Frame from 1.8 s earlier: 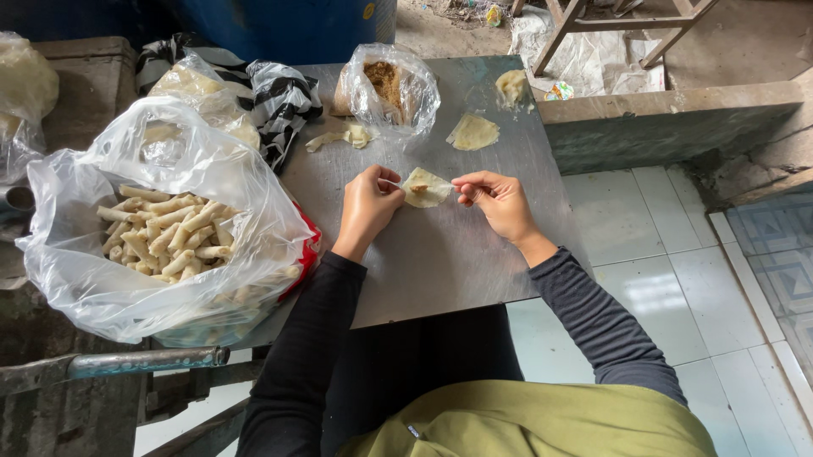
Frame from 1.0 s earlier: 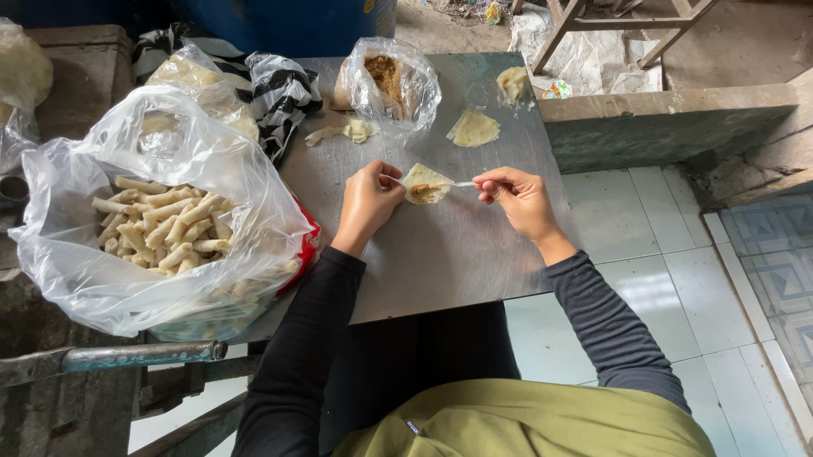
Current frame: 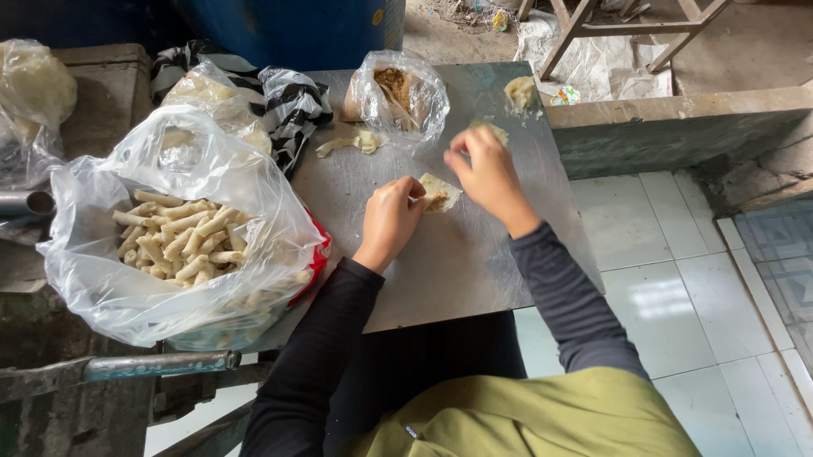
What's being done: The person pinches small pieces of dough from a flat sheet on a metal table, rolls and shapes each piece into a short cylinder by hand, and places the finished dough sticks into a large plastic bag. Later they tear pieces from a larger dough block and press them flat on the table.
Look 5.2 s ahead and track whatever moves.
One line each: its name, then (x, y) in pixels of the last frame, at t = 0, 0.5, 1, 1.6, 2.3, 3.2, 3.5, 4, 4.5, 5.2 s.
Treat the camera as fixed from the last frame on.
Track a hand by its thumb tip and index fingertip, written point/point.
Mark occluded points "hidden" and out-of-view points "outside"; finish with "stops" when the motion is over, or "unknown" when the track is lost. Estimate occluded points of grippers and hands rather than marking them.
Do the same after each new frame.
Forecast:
small thin dough wrapper: (438, 194) (435, 193) (430, 187) (428, 184) (430, 179) (427, 163) (432, 151) hidden hidden hidden
small thin dough wrapper: (490, 131) (490, 131) (490, 131) (490, 131) (490, 131) (490, 131) (483, 137) (476, 142) (494, 142) (499, 132)
left hand: (424, 200)/(417, 192) (427, 214)/(423, 202) (426, 199)/(421, 195) (423, 196)/(418, 195) (424, 186)/(419, 184) (423, 155)/(411, 154) (428, 156)/(416, 157) (191, 232)/(169, 234) (462, 156)/(467, 148) (467, 146)/(462, 135)
right hand: (446, 156)/(455, 145) (446, 193)/(450, 184) (439, 207)/(436, 197) (439, 193)/(440, 189) (432, 182)/(439, 179) (464, 130)/(468, 131) (472, 151)/(476, 144) (469, 143)/(474, 141) (484, 133)/(484, 133) (479, 150)/(484, 140)

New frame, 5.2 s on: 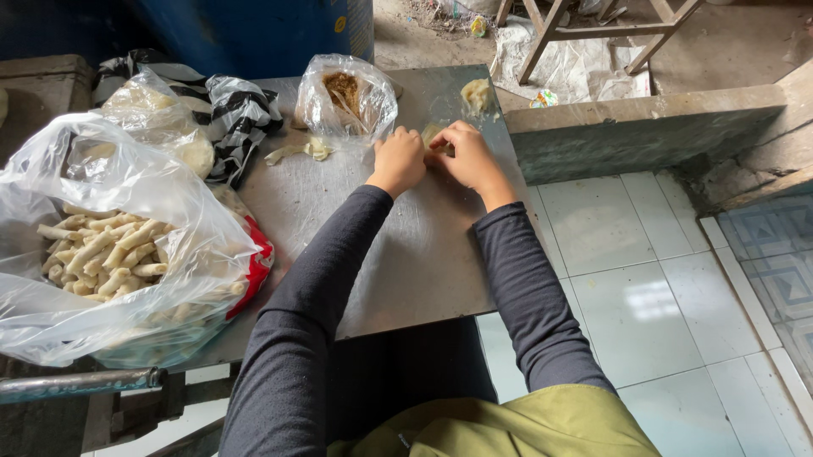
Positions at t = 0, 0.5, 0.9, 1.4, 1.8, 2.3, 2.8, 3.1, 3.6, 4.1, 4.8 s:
small thin dough wrapper: hidden (442, 139) (453, 134) (426, 175) (381, 204) stops
small thin dough wrapper: (434, 136) (469, 119) (504, 108) (475, 127) (444, 180) stops
small plastic spoon: (347, 110) (347, 110) (347, 110) (347, 110) (347, 110) (344, 102) (354, 91) (357, 95) (370, 90) (403, 190) (412, 200)
left hand: (419, 152)/(414, 140) (426, 140)/(419, 136) (452, 110)/(445, 104) (414, 158)/(409, 150) (358, 206)/(341, 202) (358, 211)/(343, 209) (352, 204)/(345, 190) (352, 205)/(347, 190) (354, 206)/(345, 190) (352, 207)/(345, 193) (342, 207)/(350, 189)
right hand: (430, 155)/(434, 145) (472, 103)/(471, 104) (507, 96)/(506, 95) (472, 130)/(474, 129) (401, 154)/(405, 145) (355, 127)/(355, 112) (347, 64)/(349, 68) (360, 76)/(355, 81) (395, 77)/(386, 77) (428, 178)/(417, 180) (441, 202)/(429, 195)

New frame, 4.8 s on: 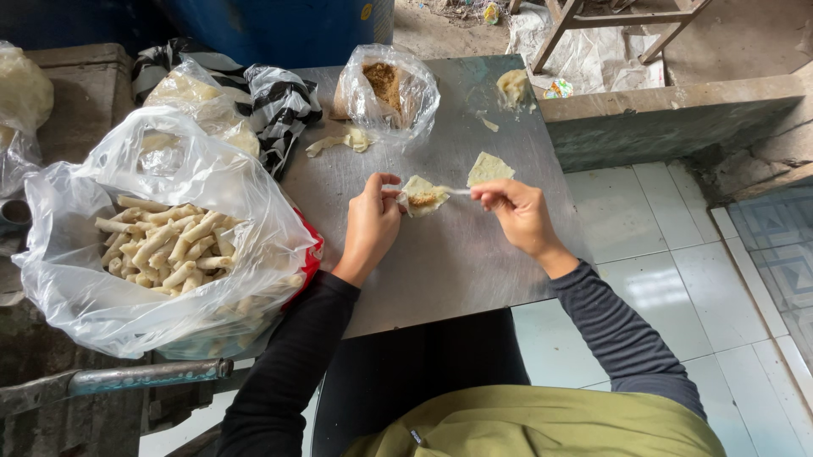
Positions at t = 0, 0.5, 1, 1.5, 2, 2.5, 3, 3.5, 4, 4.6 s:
small thin dough wrapper: (422, 197) (428, 196) (425, 195) (420, 188) (417, 186) (419, 186) (417, 184) (416, 168) (269, 180) hidden
small thin dough wrapper: (489, 170) (489, 170) (489, 170) (489, 170) (489, 170) (489, 170) (489, 170) (489, 170) (473, 184) (424, 203)
small plastic spoon: (453, 192) (392, 101) stops
left hand: (388, 198)/(396, 180) (416, 205)/(411, 190) (412, 213)/(412, 209) (413, 204)/(411, 201) (411, 199)/(411, 198) (417, 196)/(413, 190) (414, 190)/(409, 184) (422, 165)/(408, 161) (263, 205)/(253, 213) (407, 219)/(386, 212)
right hand: (487, 194)/(476, 187) (426, 124)/(432, 108) (445, 197)/(450, 191) (428, 210)/(424, 200) (428, 195)/(431, 189) (426, 191)/(430, 185) (424, 183)/(429, 179) (459, 166)/(473, 160) (473, 176)/(480, 174) (428, 153)/(430, 153)

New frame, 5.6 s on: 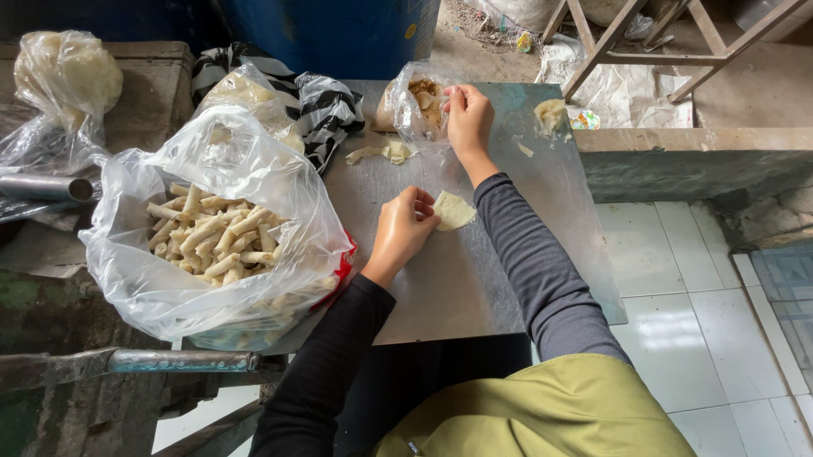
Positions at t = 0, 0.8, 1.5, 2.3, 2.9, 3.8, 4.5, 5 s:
small plastic spoon: (440, 99) (473, 161) (461, 224) (431, 117) stops
left hand: (436, 217)/(428, 204) (430, 218)/(422, 204) (435, 217)/(424, 202) (437, 219)/(433, 204) (449, 224)/(442, 209) (445, 224)/(442, 223) (443, 227)/(441, 223) (444, 215)/(440, 210)
right hand: (451, 82)/(443, 86) (515, 157)/(502, 159) (497, 242)/(482, 233) (462, 152)/(467, 136) (472, 214)/(475, 210) (455, 232)/(452, 219) (461, 220)/(462, 214) (451, 212)/(457, 208)

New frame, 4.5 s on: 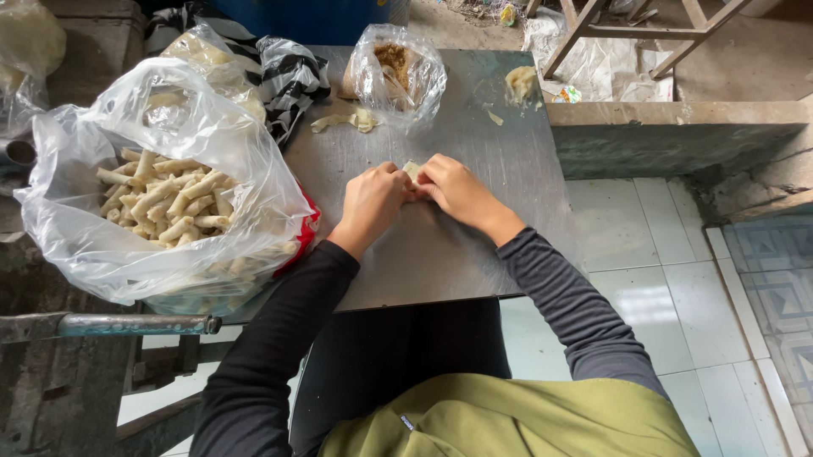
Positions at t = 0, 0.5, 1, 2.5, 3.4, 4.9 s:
small thin dough wrapper: (413, 174) (409, 173) (411, 170) (407, 145) hidden hidden
clear plastic bag of dough wrappers: (212, 60) (212, 60) (212, 60) (212, 60) (212, 60) (218, 98)
left hand: (406, 192)/(404, 189) (407, 180)/(403, 175) (410, 176)/(400, 171) (405, 154)/(399, 147) (144, 141)/(98, 109) (148, 72)/(143, 77)
right hand: (423, 185)/(424, 179) (415, 178)/(422, 174) (414, 170)/(422, 168) (411, 148)/(412, 142) (281, 141)/(277, 126) (247, 85)/(208, 78)

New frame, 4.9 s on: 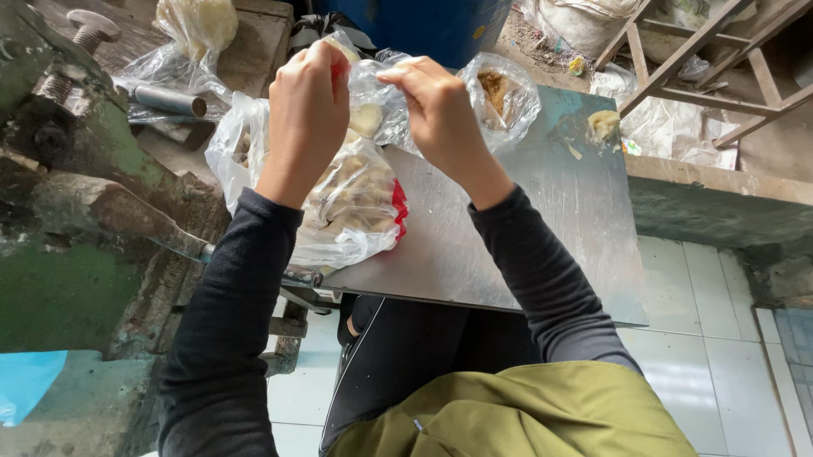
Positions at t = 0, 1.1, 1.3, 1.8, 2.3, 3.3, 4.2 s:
thick stack of dough wrappers: (366, 119) (431, 90) (442, 85) (572, 120) (564, 133) stops
clear plastic bag of dough wrappers: (363, 95) (379, 93) (377, 93) (330, 81) (345, 79) stops
left hand: (341, 65)/(336, 68) (390, 105)/(376, 59) (390, 170)/(406, 46) (368, 49)/(372, 13) (343, 111)/(310, 98) (310, 206)/(331, 161) (570, 140)/(547, 106)
right hand: (411, 87)/(387, 76) (374, 107)/(369, 90) (432, 92)/(442, 81) (581, 115)/(583, 114) (571, 129)/(573, 130) (565, 145)/(572, 125) (559, 142)/(570, 127)

